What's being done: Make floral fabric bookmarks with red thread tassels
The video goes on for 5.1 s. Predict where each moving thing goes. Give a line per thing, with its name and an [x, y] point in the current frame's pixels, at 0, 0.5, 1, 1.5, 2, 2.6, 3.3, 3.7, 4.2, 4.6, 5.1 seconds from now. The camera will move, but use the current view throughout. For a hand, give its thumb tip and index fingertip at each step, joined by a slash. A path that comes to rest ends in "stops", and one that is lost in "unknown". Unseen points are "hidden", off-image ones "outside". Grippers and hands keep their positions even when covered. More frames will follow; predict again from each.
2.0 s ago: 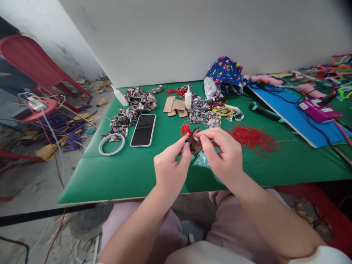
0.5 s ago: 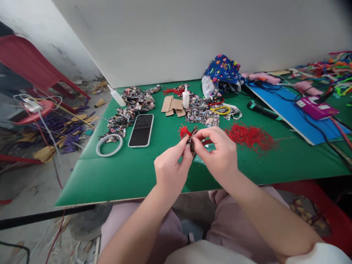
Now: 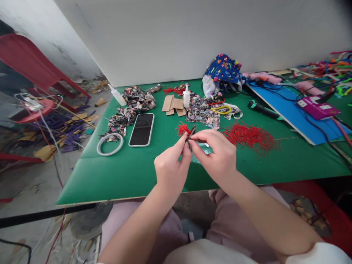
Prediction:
floral cardboard bookmark with red tassel: [190, 138] [192, 140] [195, 145] [194, 145] [192, 142] [192, 145] [195, 145] [196, 147] [197, 147] [186, 147] [140, 131]
white tape backing strip: hidden hidden hidden hidden hidden hidden hidden hidden [197, 131] [210, 122] [238, 115]
left hand: [186, 144]/[187, 134] [188, 145]/[190, 136] [187, 144]/[189, 135] [186, 142]/[189, 134] [187, 145]/[188, 136] [186, 144]/[188, 136] [187, 143]/[190, 136] [188, 145]/[191, 138] [189, 141]/[192, 137] [175, 135]/[177, 133] [116, 124]/[117, 122]
right hand: [194, 142]/[190, 140] [198, 141]/[195, 143] [205, 134]/[202, 134] [199, 136]/[197, 136] [196, 137]/[193, 138] [195, 138]/[191, 138] [199, 133]/[198, 134] [199, 133]/[198, 134] [201, 130]/[200, 132] [216, 119]/[216, 120] [239, 119]/[239, 116]

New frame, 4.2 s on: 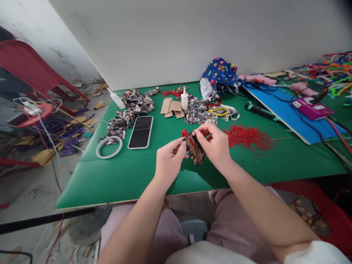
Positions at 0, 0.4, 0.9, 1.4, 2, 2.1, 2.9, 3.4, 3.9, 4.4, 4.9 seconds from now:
floral cardboard bookmark with red tassel: [195, 148] [185, 148] [141, 134] [172, 146] [165, 113] [164, 100] [167, 137] stops
white tape backing strip: [194, 133] [207, 123] [233, 116] [200, 141] [199, 149] [199, 150] [203, 151] [206, 153] [210, 151] [210, 152] [208, 153]
white tape backing strip: hidden [203, 144] [203, 144] [203, 144] hidden hidden hidden hidden hidden [214, 151] [212, 152]
left hand: [186, 143]/[190, 139] [173, 137]/[175, 135] [115, 127]/[116, 125] [166, 134]/[168, 133] [166, 107]/[170, 102] [164, 91]/[168, 85] [160, 137]/[163, 133] [147, 168]/[150, 158] [144, 171]/[151, 162] [146, 175]/[154, 168] [146, 179]/[154, 172]
right hand: [198, 131]/[197, 133] [213, 121]/[213, 121] [235, 120]/[235, 118] [201, 148]/[199, 141] [205, 150]/[198, 150] [204, 151]/[198, 151] [210, 150]/[202, 151] [207, 154]/[206, 150] [211, 154]/[208, 155] stops

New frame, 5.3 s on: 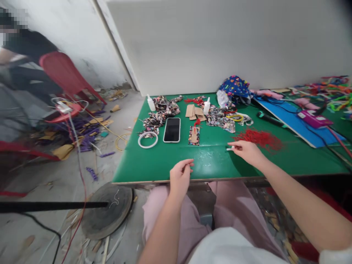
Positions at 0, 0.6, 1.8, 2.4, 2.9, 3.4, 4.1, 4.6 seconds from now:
scissors with yellow and red handles: [234, 117] [234, 117] [234, 117] [234, 117] [234, 117] [234, 117] [227, 115] [233, 121]
white tape backing strip: [232, 147] [205, 97] hidden hidden hidden hidden hidden hidden
white tape backing strip: [229, 150] [202, 98] hidden hidden hidden hidden hidden hidden
left hand: [188, 165]/[193, 161] [197, 170]/[205, 166] [199, 176]/[206, 174] [187, 164]/[191, 161] [156, 145]/[154, 142] stops
right hand: [233, 147]/[228, 143] [211, 94]/[206, 91] unknown

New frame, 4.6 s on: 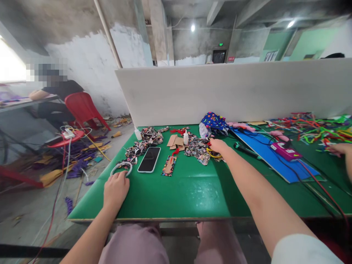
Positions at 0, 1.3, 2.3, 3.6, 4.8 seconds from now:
scissors with yellow and red handles: [212, 152] [220, 159] [232, 150] [213, 159] [212, 158]
dark floral fabric piece: [197, 149] [204, 155] [203, 157] [202, 159] [209, 153]
left hand: [125, 176]/[126, 172] [201, 171]/[200, 169] [194, 176]/[197, 177] [236, 219]/[236, 202] [221, 184]/[226, 184]
right hand: [208, 146]/[210, 143] [218, 159]/[220, 156] [226, 157]/[227, 157] [211, 160]/[214, 157] [211, 158]/[212, 155]

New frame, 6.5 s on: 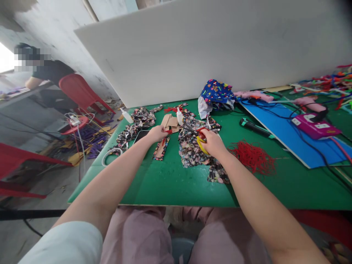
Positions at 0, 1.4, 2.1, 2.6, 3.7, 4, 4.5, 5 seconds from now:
floral cardboard bookmark with red tassel: [161, 148] [183, 135] [194, 157] stops
scissors with yellow and red handles: [200, 137] [211, 134] [210, 141] [209, 143] [211, 150] [217, 163] [231, 162] [225, 165]
left hand: [170, 135]/[166, 135] [168, 123]/[166, 120] [180, 154]/[179, 153] [180, 155]/[179, 155] [191, 165]/[192, 150] [191, 164]/[190, 150] [188, 164]/[189, 153] [185, 164]/[187, 153]
right hand: [201, 141]/[198, 135] [198, 138]/[204, 134] [208, 149]/[207, 145] [209, 149]/[208, 145] [213, 154]/[211, 149] [216, 162]/[216, 159] [230, 166]/[230, 162] [223, 168]/[222, 163]

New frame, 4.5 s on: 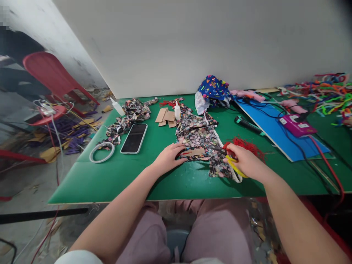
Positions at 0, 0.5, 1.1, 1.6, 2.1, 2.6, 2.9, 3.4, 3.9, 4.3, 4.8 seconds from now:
floral cardboard bookmark with red tassel: [194, 153] [192, 153] [193, 154] [193, 155] [180, 155] stops
scissors with yellow and red handles: [229, 157] [223, 160] [228, 166] [228, 166] [229, 164] [220, 161] [219, 160] [219, 160] [216, 160] [218, 163] [212, 154]
left hand: [187, 159]/[187, 148] [184, 159]/[185, 148] [185, 160]/[187, 149] [180, 149]/[180, 140] [206, 167]/[208, 155] [214, 174]/[211, 155] [213, 173]/[209, 155] [212, 172]/[206, 153] [210, 170]/[204, 154] [207, 168]/[205, 154] [206, 166]/[204, 155]
right hand: [227, 161]/[227, 156] [221, 162]/[220, 157] [224, 169]/[224, 164] [226, 170]/[226, 165] [222, 167]/[224, 163] [216, 163]/[215, 157] [216, 163]/[215, 157] [217, 163]/[215, 158] [215, 162]/[211, 156] [221, 166]/[215, 158] [212, 156]/[210, 150]

